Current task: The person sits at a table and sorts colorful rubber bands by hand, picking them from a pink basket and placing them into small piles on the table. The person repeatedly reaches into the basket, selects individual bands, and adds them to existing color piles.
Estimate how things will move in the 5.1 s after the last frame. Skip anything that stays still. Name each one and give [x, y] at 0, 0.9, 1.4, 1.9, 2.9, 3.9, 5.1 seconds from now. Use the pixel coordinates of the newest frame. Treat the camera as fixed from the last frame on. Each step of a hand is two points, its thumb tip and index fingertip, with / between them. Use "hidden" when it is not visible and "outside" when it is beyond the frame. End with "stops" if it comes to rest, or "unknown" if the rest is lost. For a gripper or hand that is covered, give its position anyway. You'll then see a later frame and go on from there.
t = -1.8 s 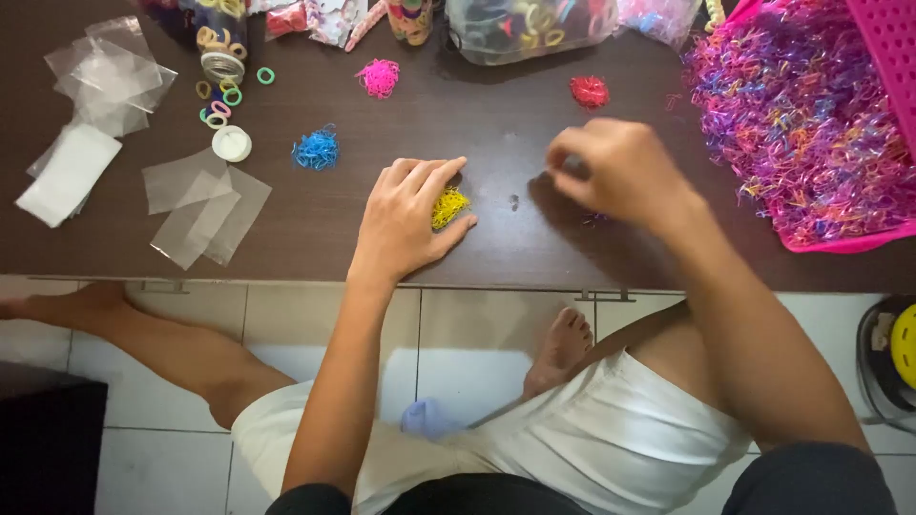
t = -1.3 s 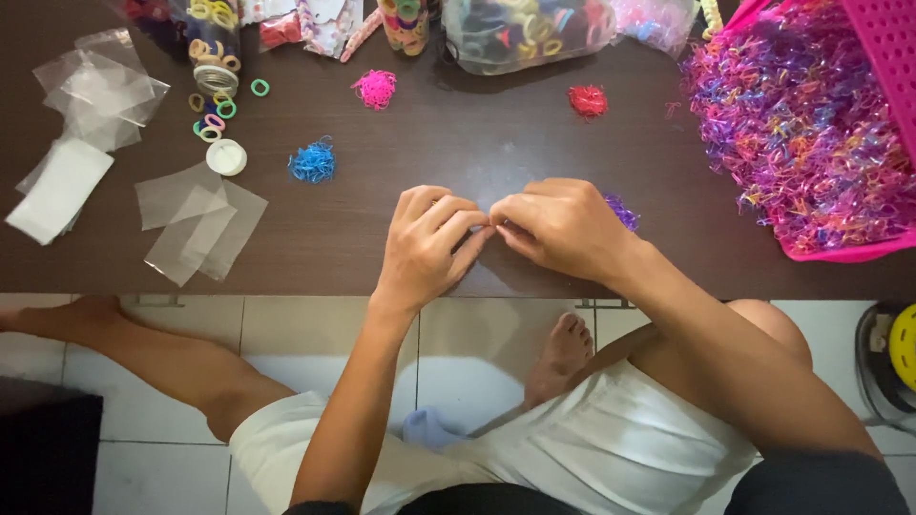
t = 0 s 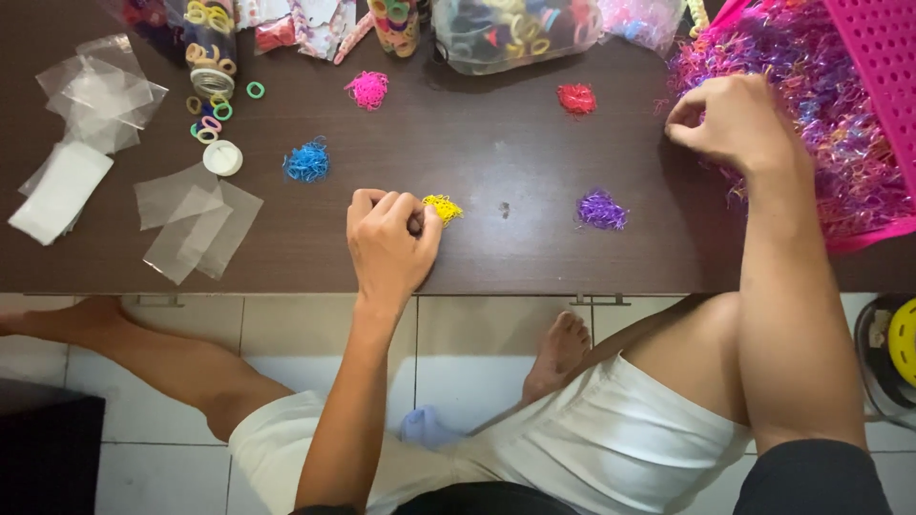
blue rubber band: [668, 130] [510, 216] [322, 144] [298, 154] hidden hidden hidden
pink rubber band: hidden hidden hidden [655, 96] [526, 195] hidden hidden
left hand: [427, 212]/[421, 223] [506, 219]/[504, 211] [321, 155]/[317, 144] [299, 162]/[286, 148] [522, 200]/[521, 191] [438, 153]/[428, 129] [474, 201]/[458, 170]
right hand: [684, 130]/[674, 115] [521, 219]/[523, 211] [612, 128]/[607, 109] [682, 93]/[676, 82] [531, 202]/[532, 182] [719, 89]/[689, 82] [675, 70]/[682, 73]

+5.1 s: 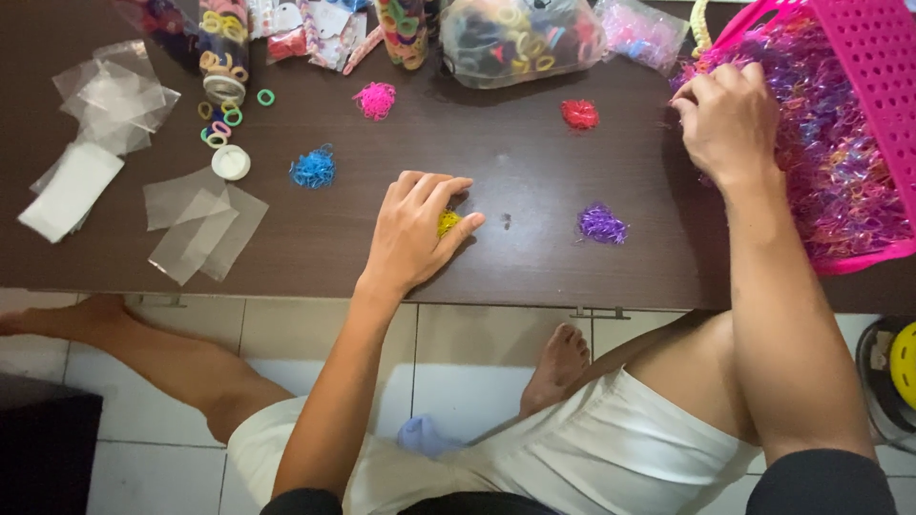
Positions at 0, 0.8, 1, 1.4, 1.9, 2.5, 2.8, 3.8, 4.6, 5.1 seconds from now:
red rubber band: [673, 103] [637, 124] [629, 127] [618, 138] [601, 110] [585, 111] hidden hidden hidden hidden
purple rubber band: hidden hidden hidden hidden hidden hidden hidden hidden [621, 181] [597, 202]
right hand: [680, 94]/[688, 96] [643, 128]/[649, 118] [636, 130]/[643, 121] [629, 141]/[632, 135] [608, 115]/[612, 109] [588, 111]/[597, 79] [655, 132]/[656, 118] [691, 113]/[694, 109] [636, 185]/[626, 178] [627, 202]/[600, 194]

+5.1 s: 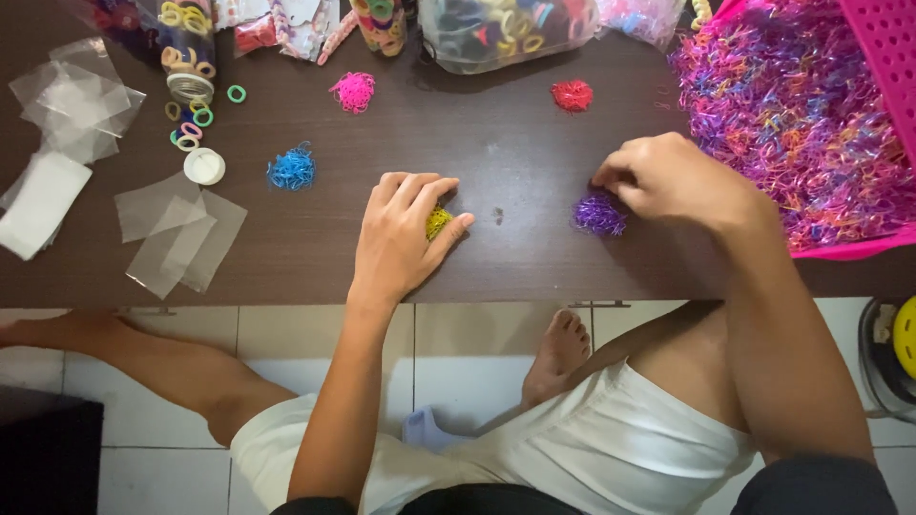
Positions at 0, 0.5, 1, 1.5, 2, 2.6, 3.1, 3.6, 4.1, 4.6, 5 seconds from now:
yellow rubber band: hidden hidden hidden hidden hidden [661, 106] [524, 220] [427, 204] hidden hidden hidden
left hand: [468, 216]/[452, 185] [450, 270]/[461, 193] [460, 233]/[457, 195] [459, 231]/[455, 195] [459, 228]/[457, 194] [462, 223]/[458, 188] [519, 221]/[518, 219] [422, 209]/[428, 202] [412, 215]/[426, 202] stops
right hand: [626, 186]/[598, 177] [755, 99]/[722, 81] [741, 117]/[722, 105] [746, 86]/[741, 80] [741, 80]/[745, 75] [677, 105]/[676, 98] [540, 224]/[533, 215] [705, 94]/[692, 83] [736, 133]/[731, 112] [727, 133]/[719, 122] [740, 141]/[725, 123]

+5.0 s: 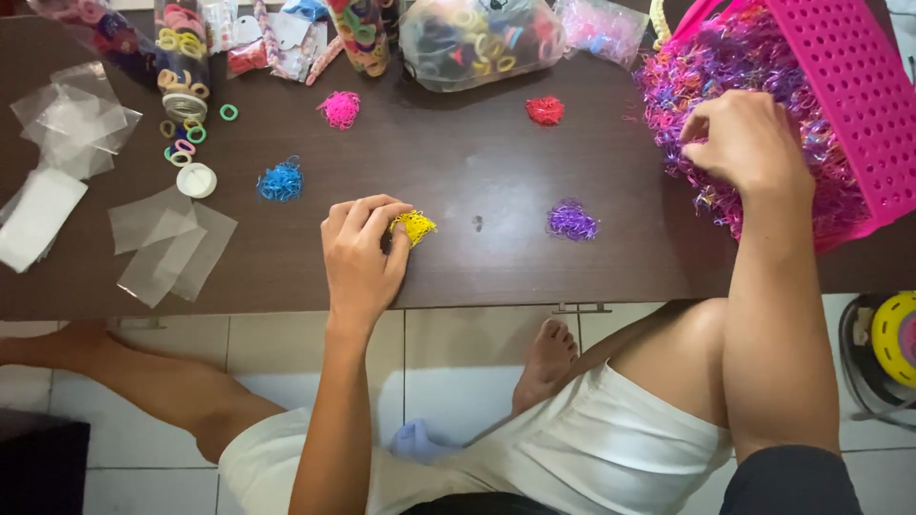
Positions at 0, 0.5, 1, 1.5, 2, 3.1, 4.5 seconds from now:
pink rubber band: hidden hidden hidden hidden hidden [660, 116] [342, 137]
left hand: [400, 227]/[408, 211] [400, 227]/[407, 209] [400, 229]/[406, 209] [399, 229]/[407, 209] [399, 231]/[407, 211] [411, 208]/[408, 190] [323, 149]/[305, 146]
right hand: [702, 155]/[688, 138] [688, 114]/[678, 109] [675, 143]/[677, 137] [683, 139]/[686, 135] [663, 147]/[660, 132] [680, 117]/[666, 104] [561, 146]/[548, 124]

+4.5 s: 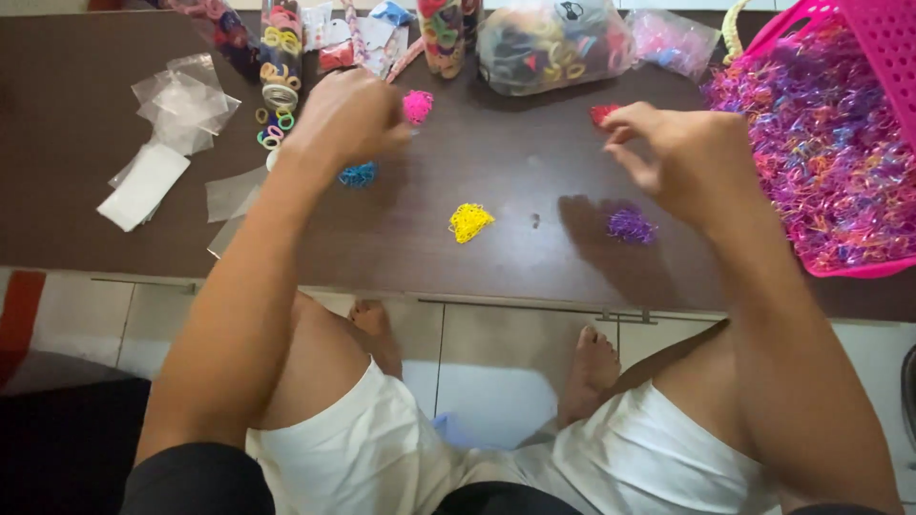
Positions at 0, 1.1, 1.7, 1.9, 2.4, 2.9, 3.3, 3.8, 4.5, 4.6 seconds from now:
pink rubber band: hidden [694, 131] [554, 183] [550, 189] [409, 91] hidden hidden hidden hidden hidden
left hand: [392, 132]/[376, 129] [427, 195]/[421, 187] [548, 197]/[545, 183] [546, 198]/[533, 190] [400, 92]/[399, 88] [409, 88]/[390, 77] [424, 112]/[417, 95] [477, 189]/[461, 162] [480, 201]/[466, 180] [481, 201]/[464, 180]
right hand: [620, 142]/[610, 119] [704, 131]/[708, 127] [564, 191]/[564, 173] [561, 195]/[559, 179] [686, 121]/[693, 102] [703, 119]/[709, 101] [744, 105]/[735, 99] [728, 142]/[721, 129] [686, 125]/[689, 126] [679, 133]/[681, 125]

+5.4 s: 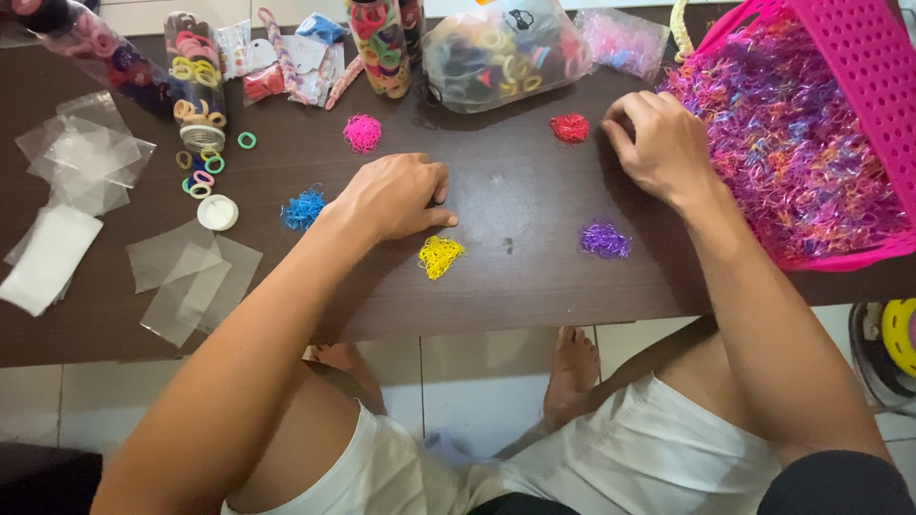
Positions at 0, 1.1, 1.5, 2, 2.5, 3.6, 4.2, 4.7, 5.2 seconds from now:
purple rubber band: hidden hidden hidden hidden hidden hidden [668, 153] [623, 158] [603, 201]
right hand: [610, 122]/[617, 121] [551, 137]/[545, 110] [557, 135]/[551, 115] [566, 124]/[572, 94] [701, 136]/[685, 128] [690, 123]/[689, 118] [679, 144]/[687, 146] [656, 164]/[630, 153] [630, 206]/[617, 210]

